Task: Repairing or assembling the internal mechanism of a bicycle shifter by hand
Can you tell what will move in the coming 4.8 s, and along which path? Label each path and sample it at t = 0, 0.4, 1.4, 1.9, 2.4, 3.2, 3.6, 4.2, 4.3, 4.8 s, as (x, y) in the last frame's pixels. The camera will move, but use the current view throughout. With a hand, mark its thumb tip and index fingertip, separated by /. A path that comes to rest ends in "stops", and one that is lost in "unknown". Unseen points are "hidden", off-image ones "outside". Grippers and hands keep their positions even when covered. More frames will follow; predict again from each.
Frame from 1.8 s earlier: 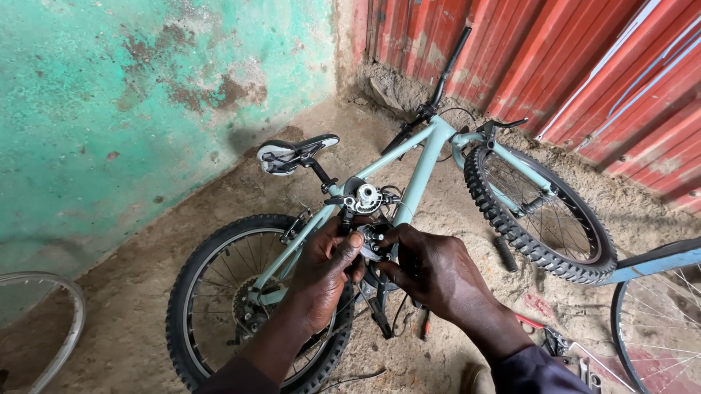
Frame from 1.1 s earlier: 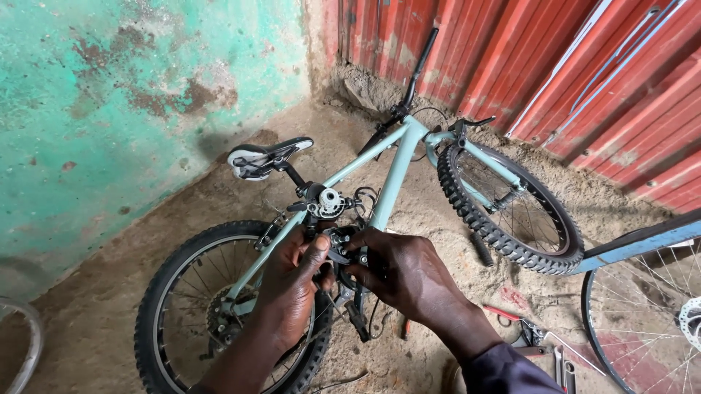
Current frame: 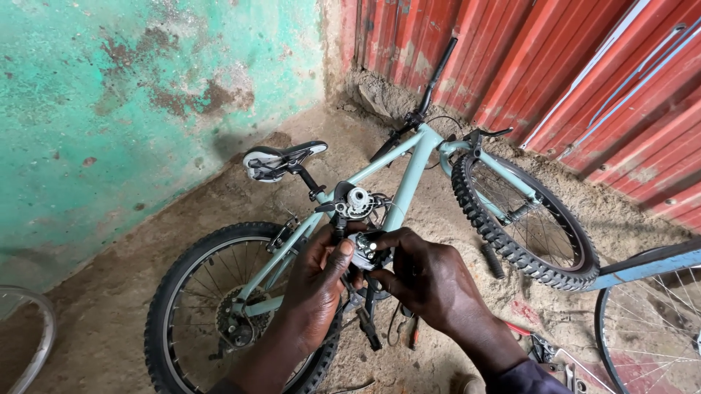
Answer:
left hand: (351, 246)/(362, 230) (355, 249)/(363, 236) (360, 253)/(366, 231) (336, 237)/(354, 254) (353, 258)/(354, 254) (353, 258)/(363, 241) (355, 260)/(367, 241) (360, 258)/(371, 231) (357, 254)/(365, 248) (354, 248)/(362, 250)
right hand: (374, 277)/(380, 248) (375, 282)/(383, 262) (380, 283)/(385, 252) (369, 283)/(384, 234) (370, 286)/(385, 235) (368, 289)/(377, 237) (369, 291)/(381, 240) (374, 282)/(392, 237) (374, 279)/(393, 233) (373, 286)/(384, 239)

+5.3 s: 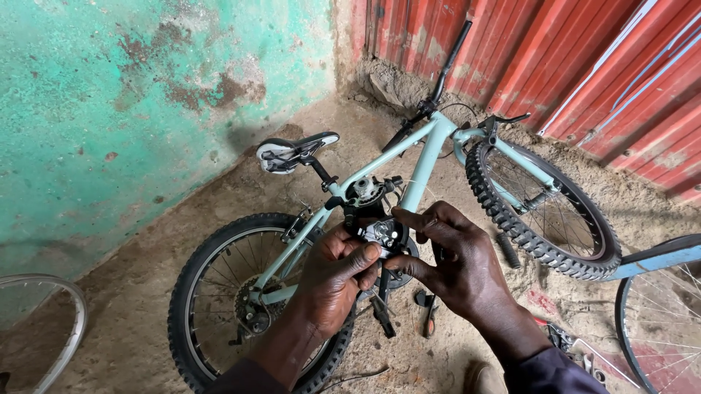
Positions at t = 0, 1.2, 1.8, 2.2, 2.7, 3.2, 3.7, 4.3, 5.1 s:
left hand: (375, 252)/(373, 242) (376, 248)/(374, 234) (364, 241)/(363, 234) (352, 237)/(363, 224) (349, 227)/(370, 223) (358, 228)/(373, 225) (355, 226)/(369, 234) (356, 227)/(368, 237) (355, 227)/(365, 239)
right hand: (388, 273)/(392, 216) (385, 266)/(397, 247) (380, 265)/(401, 203) (380, 265)/(388, 212) (382, 275)/(392, 214) (387, 275)/(399, 243) (390, 270)/(394, 246) stops

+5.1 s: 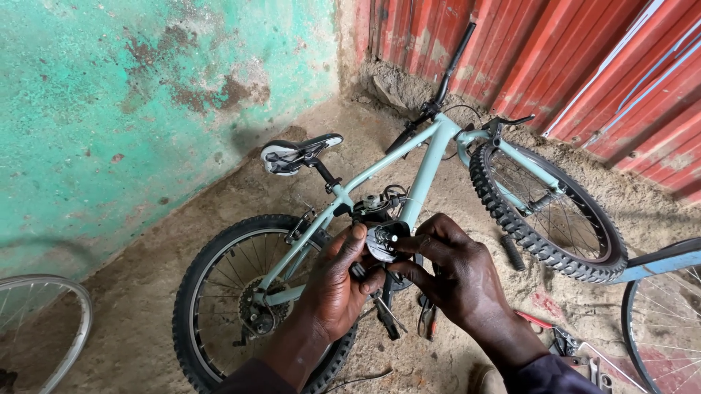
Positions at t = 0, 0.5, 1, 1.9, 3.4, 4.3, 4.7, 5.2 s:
left hand: (358, 231)/(368, 243) (354, 230)/(369, 243) (341, 225)/(350, 240) (339, 225)/(348, 238) (349, 229)/(357, 245) (350, 229)/(364, 241) (345, 228)/(356, 240) (357, 235)/(365, 244)
right hand: (395, 273)/(400, 253) (393, 274)/(405, 236) (394, 267)/(410, 216) (411, 247)/(410, 231) (395, 263)/(395, 242) (399, 259)/(399, 247) (400, 257)/(398, 240) (398, 256)/(398, 252)

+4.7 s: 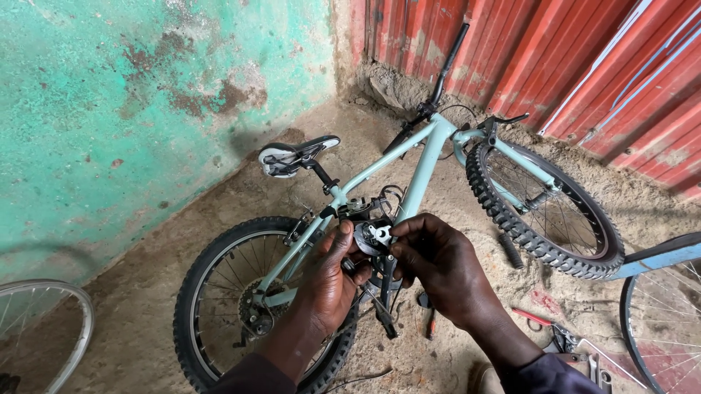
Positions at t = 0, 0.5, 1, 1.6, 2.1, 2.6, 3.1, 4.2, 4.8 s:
black and silver bicycle shifter assembly: (370, 234) (373, 237) (377, 240) (370, 237) (377, 241) (378, 242) (382, 248) (370, 240) (372, 242)
small silver metal shifter plate: (382, 233) (382, 239) (383, 241) (377, 235) (383, 239) (385, 238) (388, 250) (379, 248) (379, 245)
left hand: (342, 228)/(353, 239) (354, 233)/(362, 243) (357, 237)/(367, 246) (340, 228)/(350, 244) (356, 232)/(360, 250) (352, 232)/(361, 245) (365, 241)/(366, 264) (372, 246)/(346, 236) (379, 255)/(378, 251)
right hand: (396, 254)/(394, 238) (394, 254)/(394, 249) (390, 256)/(397, 258) (396, 257)/(390, 243) (396, 259)/(399, 247) (395, 256)/(398, 227) (394, 262)/(399, 246) (381, 265)/(384, 246) (387, 258)/(389, 249)

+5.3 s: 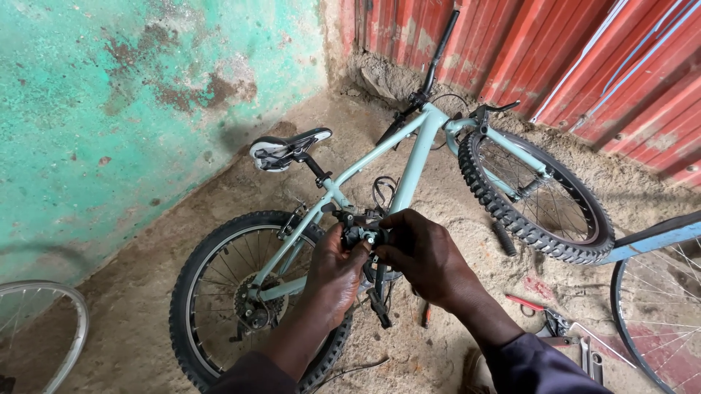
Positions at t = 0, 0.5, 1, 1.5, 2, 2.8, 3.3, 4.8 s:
left hand: (367, 245)/(338, 226) (365, 243)/(344, 225) (370, 253)/(367, 229) (370, 250)/(357, 217) (366, 243)/(344, 215) (370, 251)/(356, 224) (370, 251)/(353, 223) (369, 250)/(373, 223)
right hand: (378, 253)/(382, 232) (380, 249)/(384, 234) (376, 249)/(388, 234) (373, 248)/(389, 234) (369, 246)/(380, 237) (373, 255)/(383, 250) (369, 251)/(382, 256) (387, 256)/(398, 245)

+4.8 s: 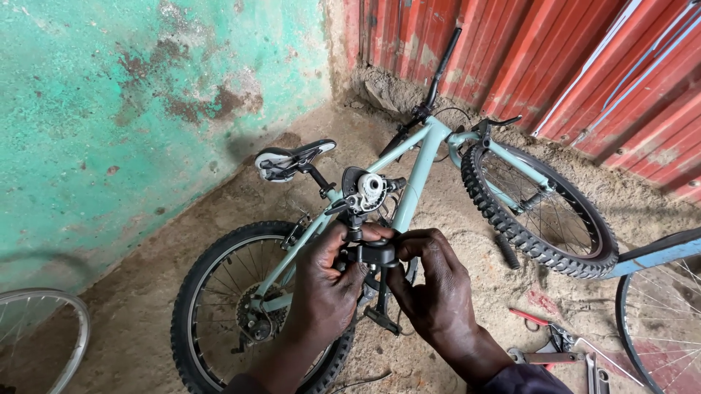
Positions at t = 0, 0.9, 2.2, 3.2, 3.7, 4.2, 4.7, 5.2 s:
black and silver bicycle shifter assembly: (370, 239) (354, 246) (355, 245) (352, 247) (354, 249) (366, 243) stops
small silver metal shifter plate: hidden (360, 254) (362, 250) (357, 252) (358, 254) (372, 246) stops
left hand: (374, 262)/(378, 235) (371, 273)/(360, 246) (366, 266)/(361, 241) (364, 265)/(358, 243) (369, 266)/(362, 248) (376, 266)/(368, 238) (377, 265)/(372, 229) (372, 261)/(368, 239)
right hand: (391, 268)/(402, 257) (366, 278)/(356, 246) (365, 276)/(366, 245) (366, 277)/(361, 253) (364, 288)/(355, 248) (380, 273)/(378, 244) (381, 276)/(375, 239) (380, 273)/(377, 234)

